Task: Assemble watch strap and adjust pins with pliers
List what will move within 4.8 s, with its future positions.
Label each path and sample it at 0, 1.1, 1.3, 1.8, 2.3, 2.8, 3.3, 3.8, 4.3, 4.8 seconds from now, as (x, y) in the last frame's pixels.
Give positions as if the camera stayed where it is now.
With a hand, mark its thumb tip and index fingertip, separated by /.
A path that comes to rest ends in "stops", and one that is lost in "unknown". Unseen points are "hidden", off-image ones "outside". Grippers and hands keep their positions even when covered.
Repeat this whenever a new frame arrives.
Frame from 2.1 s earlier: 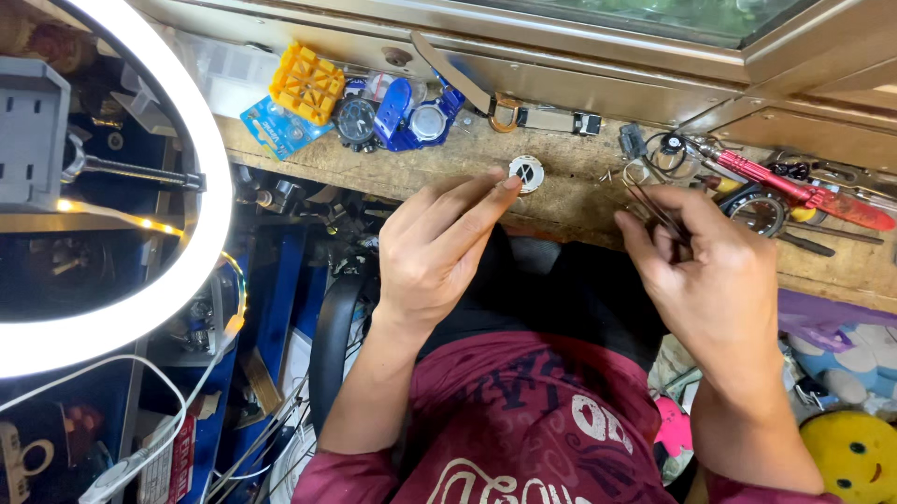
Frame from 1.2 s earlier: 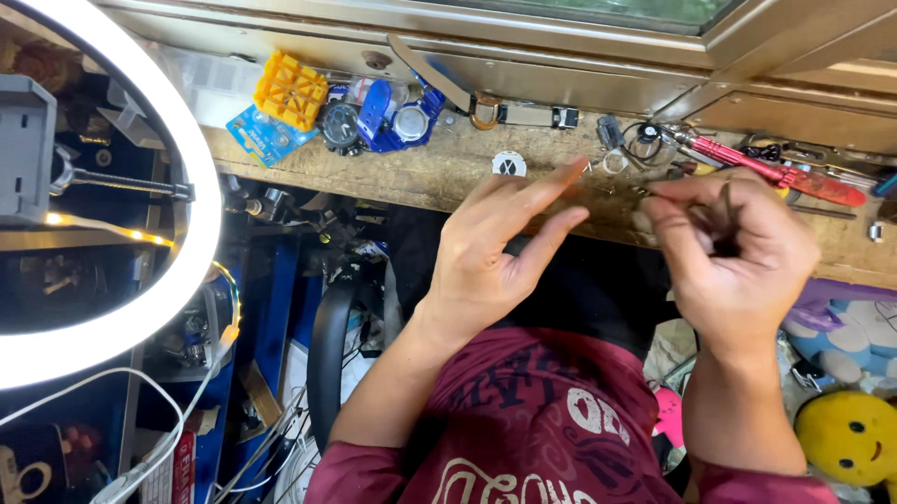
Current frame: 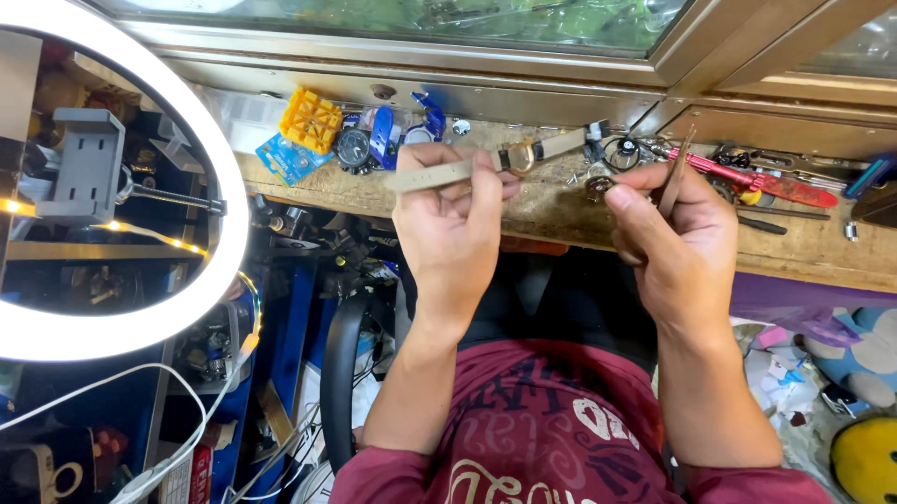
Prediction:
gold wristwatch with tan strap: (519, 157) (549, 232) (549, 233) (553, 235) (553, 230) (548, 222) (533, 254) (495, 256) stops
metal tweezers: (674, 179) (612, 217) (612, 214) (613, 210) (612, 205) (626, 189) (582, 243) (608, 174) (603, 170) (613, 174)
small round watch movement: (598, 185) (555, 228) (557, 229) (561, 231) (559, 227) (542, 226) (514, 243) (494, 256) stops
left hand: (483, 161)/(460, 169) (531, 205)/(510, 205) (532, 205)/(511, 208) (539, 207)/(520, 205) (540, 205)/(524, 199) (522, 198)/(503, 198) (525, 258)/(533, 228) (485, 253)/(500, 231) (476, 252)/(496, 229) (474, 254)/(494, 226)
right hand: (620, 193)/(622, 189) (572, 231)/(582, 231) (573, 233)/(580, 228) (578, 229)/(588, 239) (574, 233)/(591, 237) (569, 220)/(590, 197) (544, 261)/(549, 243) (594, 180)/(596, 176) (592, 180)/(611, 177) (601, 187)/(605, 181)

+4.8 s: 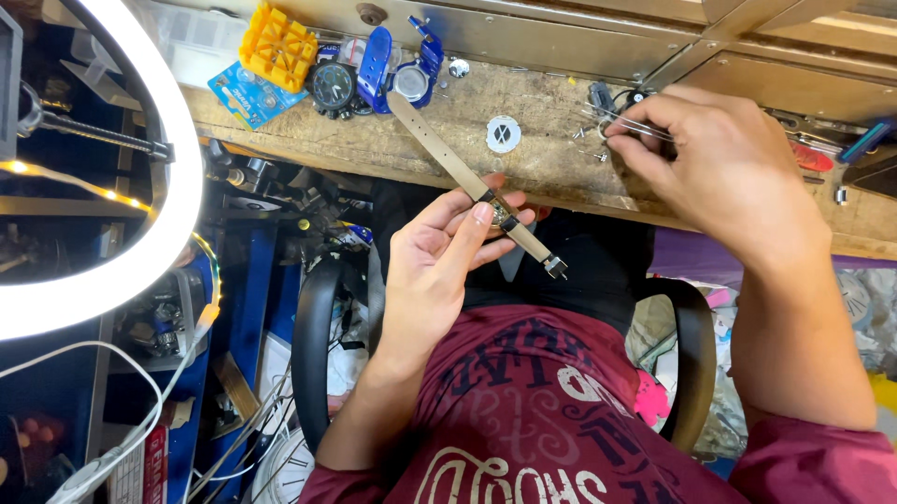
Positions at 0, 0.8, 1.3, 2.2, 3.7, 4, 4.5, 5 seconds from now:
gold wristwatch with tan strap: (500, 213) (515, 204) (518, 204) (544, 209) (571, 212) (561, 210) (562, 216) (570, 219)
metal tweezers: (631, 126) (564, 220) (564, 214) (590, 193) (615, 197) (627, 192) (616, 204) (628, 211)
small round watch movement: (502, 214) (515, 204) (518, 204) hidden hidden hidden hidden hidden
small white spacer ring: (608, 130) (513, 207) (514, 204) hidden hidden hidden hidden hidden
left hand: (487, 210)/(504, 180) (498, 213)/(512, 171) (511, 216)/(520, 175) (550, 222)/(550, 176) (562, 223)/(562, 194) (539, 216)/(542, 195) (548, 222)/(551, 204) (552, 226)/(555, 207)
right hand: (617, 140)/(620, 135) (532, 227)/(535, 213) (531, 229)/(539, 202) (553, 214)/(566, 206) (578, 214)/(581, 198) (575, 212)/(582, 193) (576, 219)/(577, 208) (578, 218)/(582, 207)

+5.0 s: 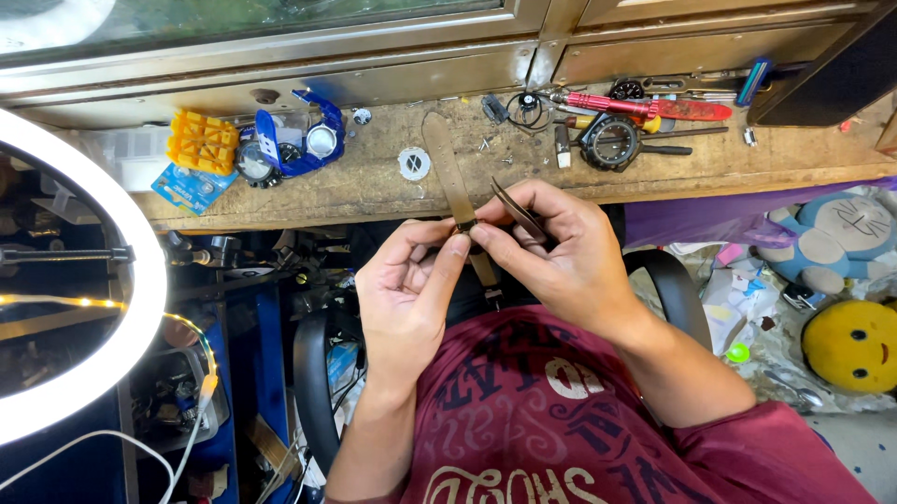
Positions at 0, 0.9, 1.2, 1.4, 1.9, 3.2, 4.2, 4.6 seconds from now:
gold wristwatch with tan strap: (468, 232) (475, 238) (470, 221) (477, 206) (461, 144) (467, 124) stops
metal tweezers: (519, 213) (528, 212) (518, 219) (523, 202) (506, 135) (556, 132) (528, 165) (554, 166)
small round watch movement: hidden hidden (471, 222) (478, 206) (461, 144) (467, 124) stops
left hand: (457, 242)/(456, 224) (471, 248)/(465, 230) (456, 229)/(456, 220) (463, 215)/(461, 205) (416, 152)/(420, 158) (348, 174)/(342, 161) (338, 171)/(343, 134) (348, 164)/(355, 134)
right hand: (477, 230)/(476, 219) (488, 236)/(488, 219) (476, 244)/(480, 205) (484, 225)/(486, 198) (470, 159)/(459, 132) (550, 138)/(545, 130) (519, 171)/(527, 172) (535, 165)/(537, 163)

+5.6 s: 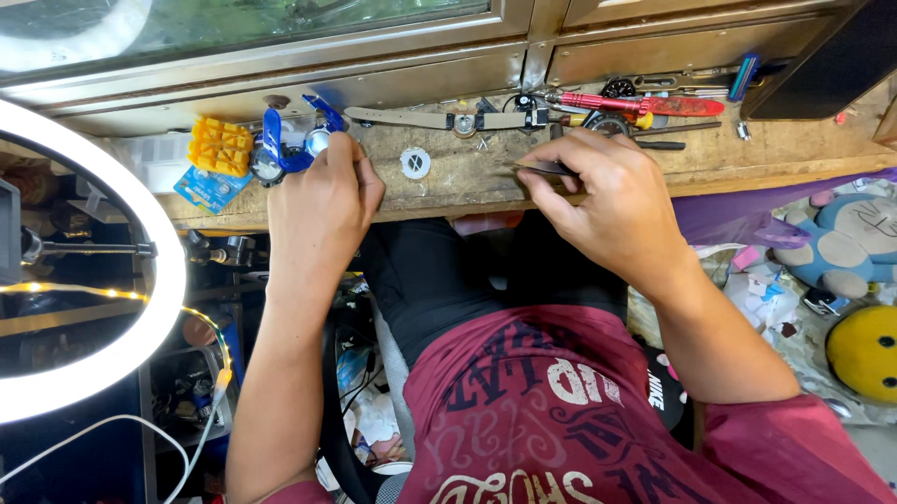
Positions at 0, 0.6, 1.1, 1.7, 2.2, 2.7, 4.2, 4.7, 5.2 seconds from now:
metal tweezers: (547, 169) (556, 226) (572, 281) (582, 298) (583, 306) (584, 311) (559, 191) (581, 212) (542, 281)
thin watch stem with crown: hidden (491, 199) (504, 243) (511, 253) (513, 255) (516, 260) hidden hidden hidden
thin watch stem with crown: hidden hidden (477, 247) (483, 262) (485, 266) (487, 272) hidden hidden hidden
left hand: (357, 158)/(348, 167) (431, 218)/(441, 210) (465, 269)/(469, 255) (473, 292)/(474, 276) (475, 296)/(475, 280) (477, 304)/(477, 284) (403, 242)/(403, 245) (432, 241)/(431, 241) (488, 246)/(485, 239)
right hand: (524, 169)/(529, 169) (498, 213)/(506, 206) (508, 264)/(525, 248) (518, 282)/(532, 265) (519, 289)/(532, 271) (526, 297)/(538, 275) (541, 189)/(541, 182) (528, 187)/(531, 187) (486, 244)/(496, 243)

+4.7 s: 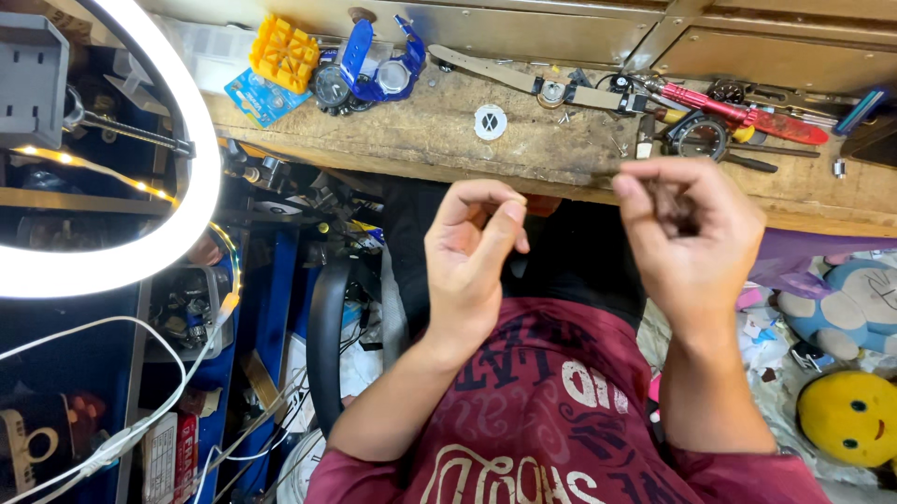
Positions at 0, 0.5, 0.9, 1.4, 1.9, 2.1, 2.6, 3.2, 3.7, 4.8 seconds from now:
metal tweezers: (676, 210) (619, 273) (659, 250) (658, 235) outside outside (665, 256) (652, 265) (671, 278) (666, 225)
thin watch stem with crown: hidden hidden (587, 224) (604, 229) (624, 236) (618, 238) (610, 246) (595, 253) (610, 253) (610, 239)
left hand: (514, 204)/(511, 204) (564, 223)/(562, 216) (584, 222)/(577, 212) (605, 232)/(607, 238) (614, 235)/(606, 244) (609, 235)/(599, 244) (615, 239)/(609, 245) (598, 247)/(596, 250) (600, 253)/(601, 252) (607, 238)/(606, 244)
right hand: (623, 171)/(627, 171) (565, 221)/(580, 222) (595, 225)/(603, 223) (596, 234)/(598, 224) outside outside (598, 253)/(603, 240) (592, 258)/(601, 245) (597, 262)/(615, 249) (607, 244)/(608, 237)

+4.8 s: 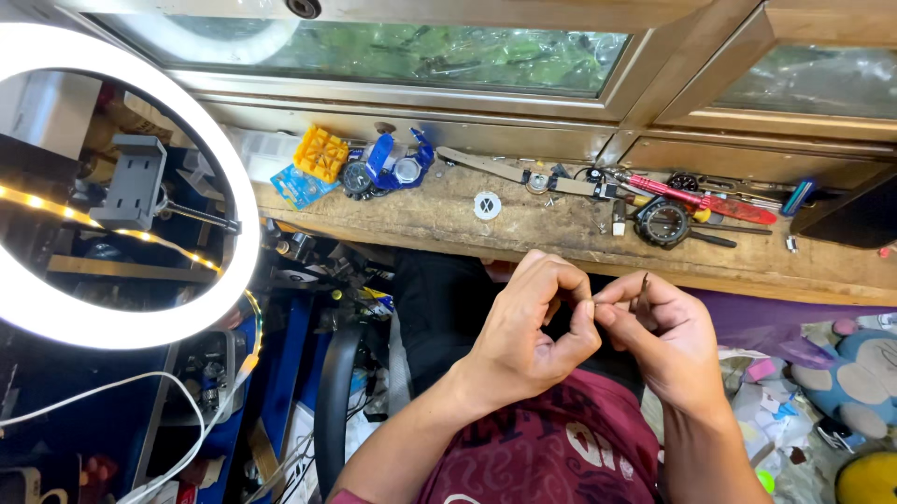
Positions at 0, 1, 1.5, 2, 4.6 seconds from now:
metal tweezers: (643, 291) (644, 294) (638, 293) (632, 304) (749, 200)
left hand: (588, 300)/(587, 305) (609, 297)/(606, 302) (600, 300)/(598, 305) (602, 303)/(600, 306) (653, 345)/(601, 199)
right hand: (595, 308)/(596, 301) (614, 297)/(602, 298) (601, 301)/(596, 300) (596, 311)/(597, 298) (713, 225)/(735, 221)

